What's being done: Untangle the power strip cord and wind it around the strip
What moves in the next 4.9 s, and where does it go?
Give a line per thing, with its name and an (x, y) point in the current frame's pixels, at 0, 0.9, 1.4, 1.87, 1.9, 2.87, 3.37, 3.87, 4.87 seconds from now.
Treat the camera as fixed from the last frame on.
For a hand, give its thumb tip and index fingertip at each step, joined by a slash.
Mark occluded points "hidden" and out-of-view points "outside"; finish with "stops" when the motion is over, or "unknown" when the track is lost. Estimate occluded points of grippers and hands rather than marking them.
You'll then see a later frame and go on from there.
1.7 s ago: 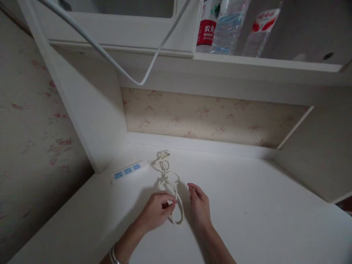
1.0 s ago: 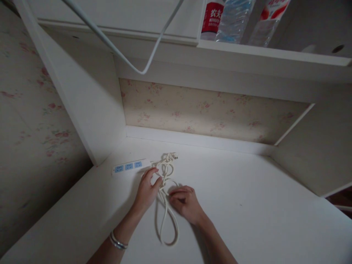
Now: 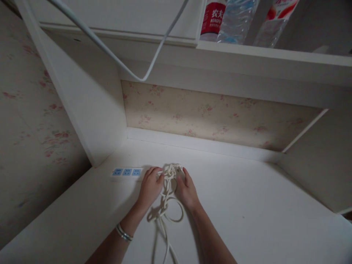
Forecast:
left hand: (161, 174)/(163, 170) (168, 180)/(172, 173) (170, 180)/(176, 173) (169, 181)/(177, 175) (169, 181)/(177, 174) (165, 181)/(174, 177) (169, 178)/(172, 176) (168, 178)/(171, 175) (169, 179)/(167, 168)
right hand: (179, 176)/(182, 168) (188, 175)/(188, 169) (185, 181)/(186, 175) (185, 180)/(185, 172) (185, 180)/(185, 173) (182, 181)/(183, 179) (182, 180)/(182, 175) (182, 180)/(182, 177) (181, 181)/(181, 180)

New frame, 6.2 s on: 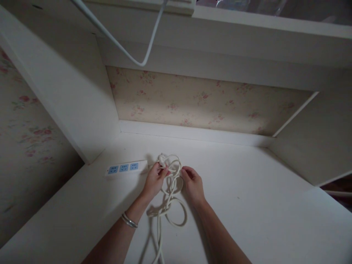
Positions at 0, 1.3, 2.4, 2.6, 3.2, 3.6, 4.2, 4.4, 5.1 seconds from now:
left hand: (170, 167)/(167, 167) (172, 170)/(171, 165) (172, 178)/(175, 173) (170, 177)/(168, 175) (169, 172)/(170, 176) (174, 181)/(178, 176) (168, 169)/(169, 166) (165, 167)/(166, 162) (155, 160)/(158, 163)
right hand: (183, 170)/(182, 168) (178, 175)/(174, 174) (189, 168)/(191, 167) (196, 167)/(200, 165) (188, 170)/(192, 167) (178, 173)/(180, 167) (179, 175)/(176, 172) (179, 176)/(179, 172) (181, 173)/(179, 165)

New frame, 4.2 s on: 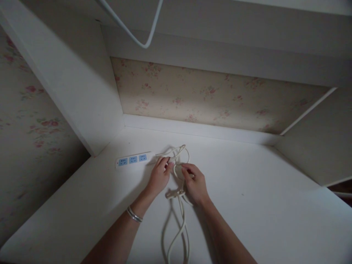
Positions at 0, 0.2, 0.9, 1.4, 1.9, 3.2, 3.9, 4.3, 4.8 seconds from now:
left hand: (172, 163)/(173, 161) (169, 161)/(170, 157) (159, 155)/(162, 158) (168, 165)/(172, 161) (173, 166)/(175, 165) (172, 160)/(172, 161) (171, 161)/(172, 161) (172, 163)/(172, 161) (174, 163)/(172, 160)
right hand: (183, 169)/(181, 167) (183, 171)/(184, 167) (186, 168)/(183, 160) (188, 166)/(186, 159) (192, 164)/(196, 163) (198, 161)/(198, 158) (207, 160)/(208, 157) (201, 162)/(199, 158) (184, 172)/(182, 166)

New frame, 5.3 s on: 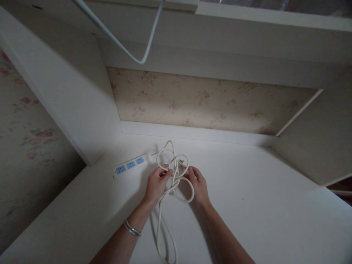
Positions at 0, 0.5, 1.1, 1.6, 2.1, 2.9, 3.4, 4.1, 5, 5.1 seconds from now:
left hand: (172, 170)/(170, 167) (173, 171)/(172, 172) (160, 163)/(161, 167) (158, 165)/(160, 160) (162, 166)/(163, 159) (183, 178)/(180, 178) (169, 165)/(175, 176) (171, 168)/(172, 174) (178, 183)/(179, 179) (179, 183)/(179, 180)
right hand: (189, 169)/(185, 168) (182, 175)/(179, 168) (185, 172)/(184, 174) (185, 172)/(185, 175) (194, 169)/(194, 170) (185, 175)/(180, 175) (182, 175)/(179, 175) (222, 163)/(222, 167) (200, 168)/(200, 164) (195, 168)/(193, 164)

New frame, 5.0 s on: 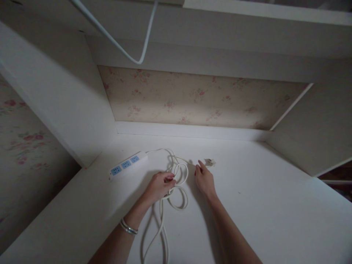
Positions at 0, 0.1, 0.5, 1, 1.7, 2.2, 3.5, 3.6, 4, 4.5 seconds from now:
left hand: (176, 181)/(176, 177) (176, 181)/(177, 179) (177, 181)/(179, 179) (176, 183)/(181, 179) (159, 165)/(153, 174) (157, 162)/(160, 158) (151, 160)/(151, 160) (152, 160)/(152, 159) (167, 167)/(164, 159) (170, 170)/(165, 164)
right hand: (197, 165)/(197, 162) (192, 166)/(190, 162) (190, 167)/(188, 166) (191, 168)/(186, 163) (199, 172)/(194, 164) (202, 169)/(198, 161) (192, 169)/(190, 167) (196, 166)/(194, 164) (202, 162)/(200, 162) (193, 164)/(189, 159)

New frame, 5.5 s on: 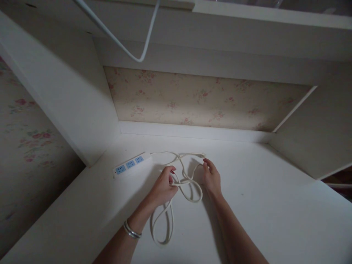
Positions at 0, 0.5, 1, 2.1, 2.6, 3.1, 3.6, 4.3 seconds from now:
left hand: (173, 188)/(175, 171) (168, 176)/(170, 171) (170, 180)/(174, 173) (171, 175)/(174, 175) (172, 177)/(177, 171) (168, 172)/(172, 169) (166, 170)/(168, 166) (166, 170)/(168, 166)
right hand: (205, 163)/(203, 160) (177, 186)/(173, 181) (186, 189)/(174, 181) (208, 162)/(212, 175) (188, 179)/(182, 172) (172, 189)/(179, 198) (196, 212)/(196, 219) (231, 169)/(223, 177)

